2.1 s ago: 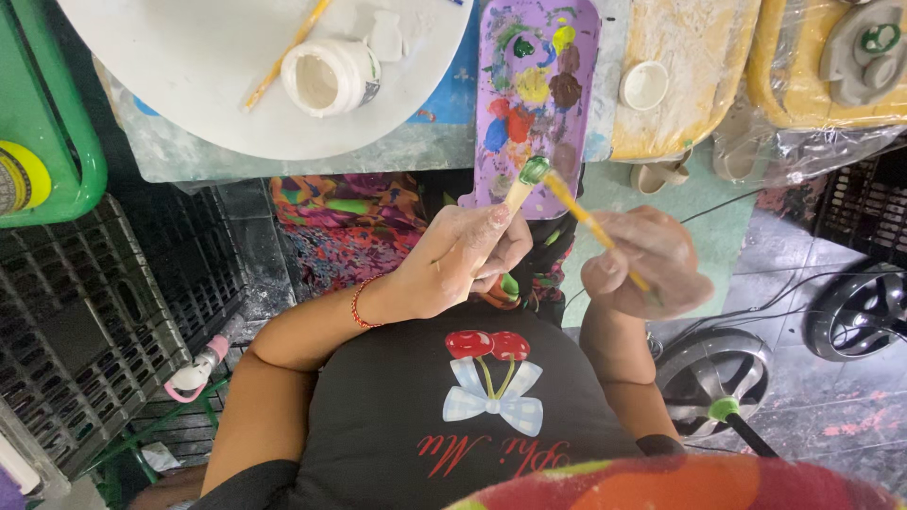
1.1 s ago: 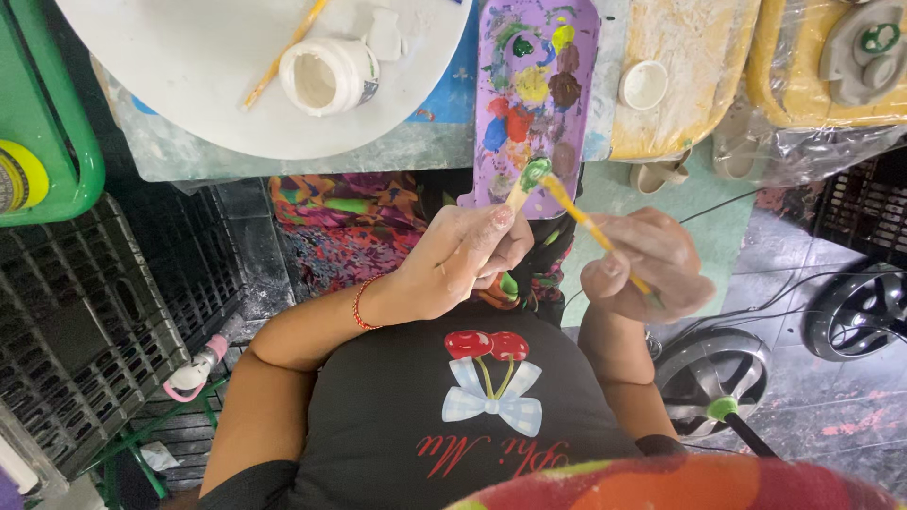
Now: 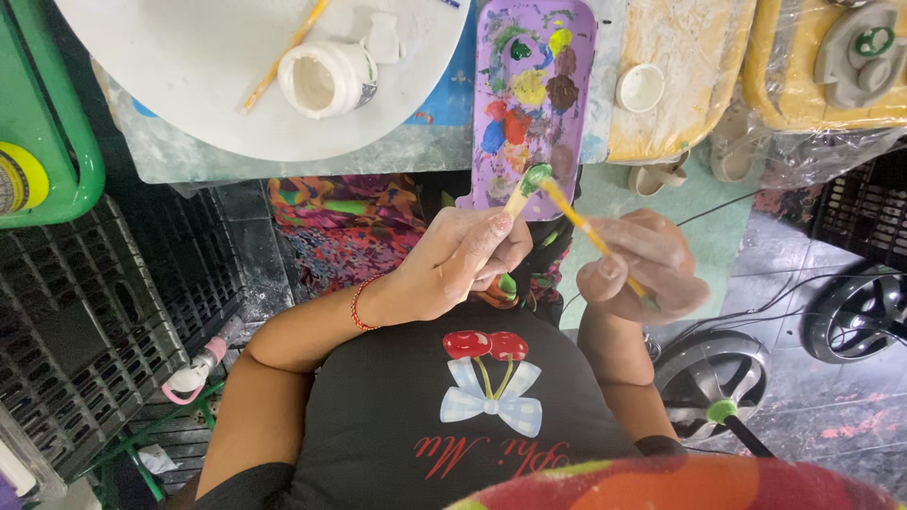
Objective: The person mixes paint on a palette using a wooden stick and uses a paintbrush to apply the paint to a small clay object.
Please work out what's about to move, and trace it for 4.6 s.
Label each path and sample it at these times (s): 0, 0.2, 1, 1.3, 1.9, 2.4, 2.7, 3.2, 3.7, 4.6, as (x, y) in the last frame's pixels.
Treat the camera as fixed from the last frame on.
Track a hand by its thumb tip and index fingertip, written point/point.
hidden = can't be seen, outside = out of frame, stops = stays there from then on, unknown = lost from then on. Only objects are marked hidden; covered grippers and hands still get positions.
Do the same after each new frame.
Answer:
wooden stick with green paint on its tip: (510, 211) (511, 211) (493, 243) (501, 236) (491, 240) (478, 246) (479, 251) (496, 231) (504, 215) (509, 209)
yellow paintbrush with green-stained bristles: (597, 241) (603, 235) (623, 207) (624, 207) (626, 197) (624, 233) (608, 245) (593, 250) (594, 241) (589, 238)
left hand: (504, 216)/(507, 270) (504, 216)/(504, 270) (489, 229)/(492, 280) (497, 229)/(497, 281) (487, 228)/(493, 279) (479, 212)/(447, 284) (482, 217)/(454, 287) (496, 217)/(503, 278) (497, 218)/(518, 269) (503, 217)/(520, 262)
right hand: (617, 253)/(689, 247) (619, 248)/(656, 248) (654, 226)/(678, 214) (671, 187)/(661, 199) (673, 191)/(672, 187) (640, 234)/(656, 228) (653, 281)/(654, 248) (620, 283)/(633, 250) (614, 274)/(625, 251) (595, 259)/(604, 249)

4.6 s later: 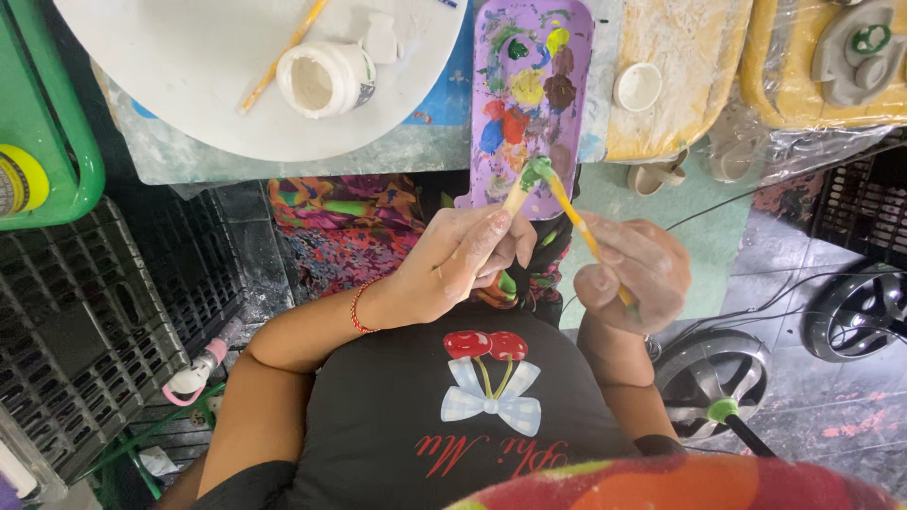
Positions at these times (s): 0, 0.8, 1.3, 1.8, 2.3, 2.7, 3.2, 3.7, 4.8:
wooden stick with green paint on its tip: (509, 210) (514, 214) (512, 224) (509, 199) (524, 231) (513, 196) (528, 237) (519, 200) (507, 222)
yellow paintbrush with green-stained bristles: (588, 238) (645, 216) (629, 235) (644, 269) (638, 252) (642, 269) (638, 264) (645, 275) (642, 258)
left hand: (502, 217)/(520, 263) (516, 232)/(532, 210) (511, 235)/(532, 221) (505, 210)/(529, 184) (524, 238)/(533, 223) (508, 207)/(518, 186) (525, 246)/(532, 227) (505, 210)/(522, 191) (512, 230)/(527, 202)
right hand: (594, 259)/(603, 249) (671, 216)/(680, 216) (662, 251)/(681, 242) (710, 293)/(708, 270) (698, 276)/(694, 253) (708, 289)/(702, 268) (693, 284)/(693, 263) (713, 295)/(708, 279) (705, 282)/(693, 260)

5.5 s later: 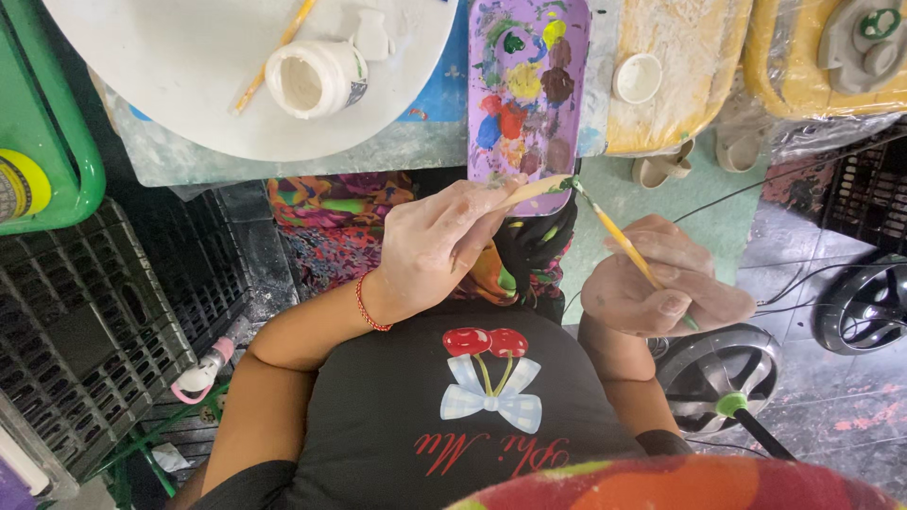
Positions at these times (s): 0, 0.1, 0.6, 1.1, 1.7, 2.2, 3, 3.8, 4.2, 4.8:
yellow paintbrush with green-stained bristles: (633, 255) (632, 254) (630, 251) (616, 246) (607, 242) (611, 240) (605, 243) (637, 231) (604, 242) (602, 239)
left hand: (502, 210)/(503, 189) (499, 208)/(502, 184) (509, 219)/(528, 191) (509, 217)/(530, 183) (507, 216)/(525, 169) (508, 213)/(527, 172) (509, 215)/(529, 173) (513, 214)/(537, 181) (513, 213)/(527, 169) (509, 214)/(523, 166)
right hand: (679, 293)/(693, 268) (679, 294)/(695, 269) (670, 296)/(686, 268) (644, 283)/(659, 262) (628, 277)/(647, 259) (635, 268)/(633, 250) (623, 275)/(640, 253) (673, 248)/(680, 232) (617, 266)/(628, 245) (625, 263)/(645, 248)

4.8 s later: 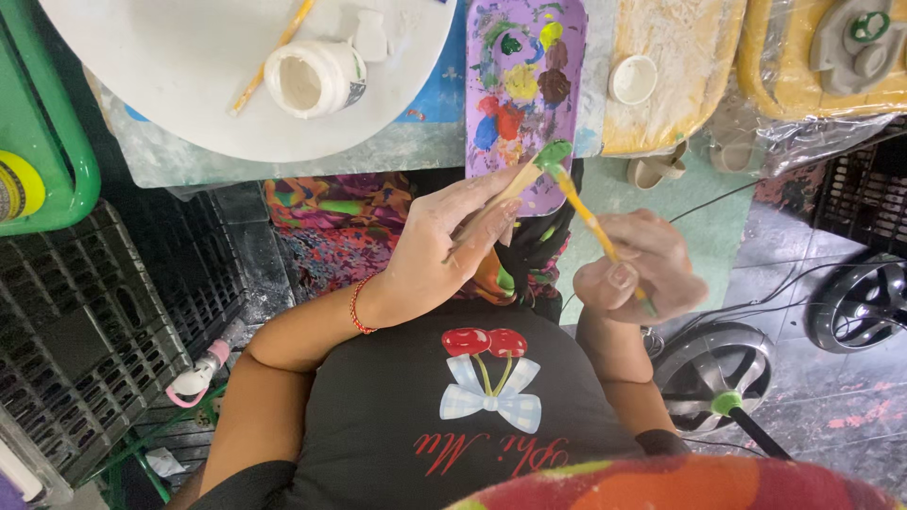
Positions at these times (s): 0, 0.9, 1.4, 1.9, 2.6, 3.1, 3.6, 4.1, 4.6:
wooden stick with green paint on its tip: (510, 193) (519, 206) (518, 211) (520, 214) (524, 213) (529, 205) (527, 207) (523, 200) (534, 208)
yellow paintbrush with green-stained bristles: (602, 238) (676, 184) (673, 182) (677, 157) (708, 142) (670, 180) (646, 178) (644, 186) (634, 172)
left hand: (510, 213)/(524, 165) (516, 224)/(533, 181) (519, 228)/(533, 189) (519, 231)/(539, 191) (522, 231)/(538, 192) (526, 223)/(546, 187) (523, 225)/(554, 191) (518, 216)/(554, 194) (525, 222)/(565, 210)
right hand: (626, 262)/(645, 247) (699, 168)/(712, 164) (726, 167)/(724, 154) (730, 117)/(726, 114) (785, 106)/(751, 114) (753, 150)/(712, 162) (726, 156)/(685, 170) (722, 165)/(683, 177) (698, 149)/(658, 161)

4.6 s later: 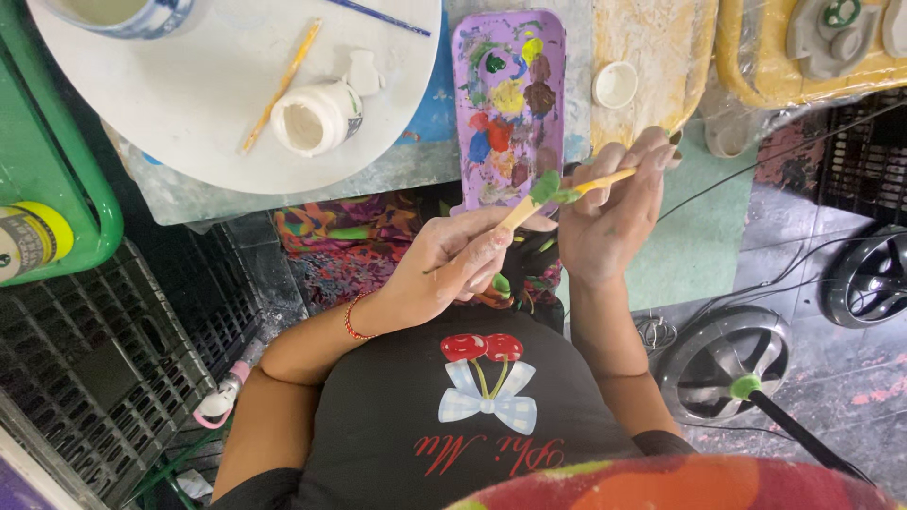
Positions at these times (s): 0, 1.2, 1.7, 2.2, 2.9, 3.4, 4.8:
wooden stick with green paint on its tip: (512, 221) (495, 221) (485, 213) (484, 203) (487, 199) (486, 199) (493, 213)
yellow paintbrush with green-stained bristles: (609, 180) (612, 244) (595, 241) (590, 240) (584, 234) (585, 234) (592, 192)
left hand: (503, 236)/(542, 221) (489, 236)/(524, 236) (489, 229)/(516, 206) (487, 222)/(503, 176) (487, 221)/(500, 175) (487, 223)/(502, 177) (485, 233)/(521, 194)
right hand: (667, 154)/(632, 167) (644, 286)/(662, 253) (617, 284)/(643, 256) (593, 282)/(626, 259) (599, 273)/(610, 245) (609, 276)/(627, 243) (638, 207)/(628, 188)

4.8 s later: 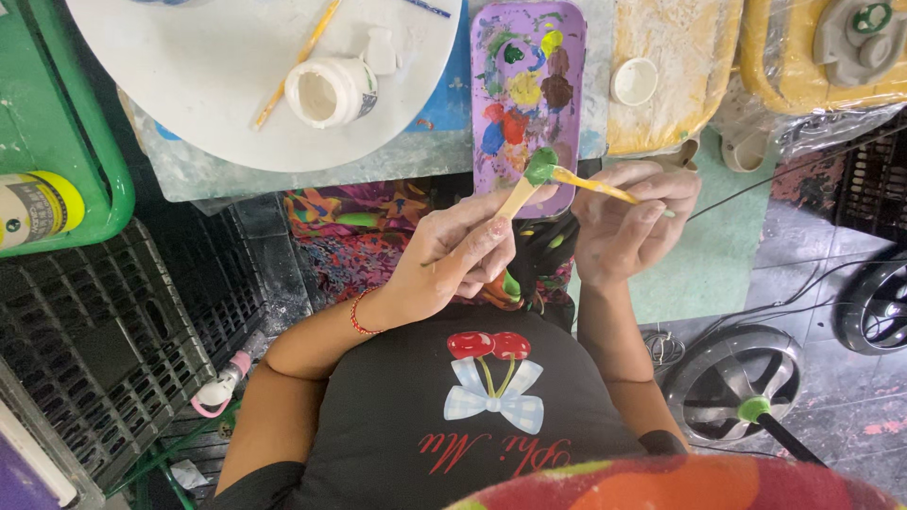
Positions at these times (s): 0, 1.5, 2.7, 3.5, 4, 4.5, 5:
wooden stick with green paint on its tip: (509, 208) (506, 212) (509, 218) (503, 220) (500, 226) (498, 212) (507, 205)
yellow paintbrush with green-stained bristles: (609, 191) (627, 179) (602, 211) (602, 199) (584, 194) (591, 201) (632, 195)
left hand: (500, 228)/(538, 191) (495, 228)/(526, 234) (492, 231)/(515, 256) (487, 233)/(511, 259) (485, 239)/(511, 264) (484, 217)/(515, 237) (497, 219)/(532, 203)
right hand: (657, 208)/(646, 189) (686, 175)/(656, 178) (604, 215)/(611, 201) (609, 196)/(607, 191) (595, 189)/(596, 185) (597, 204)/(602, 196) (642, 207)/(658, 197)

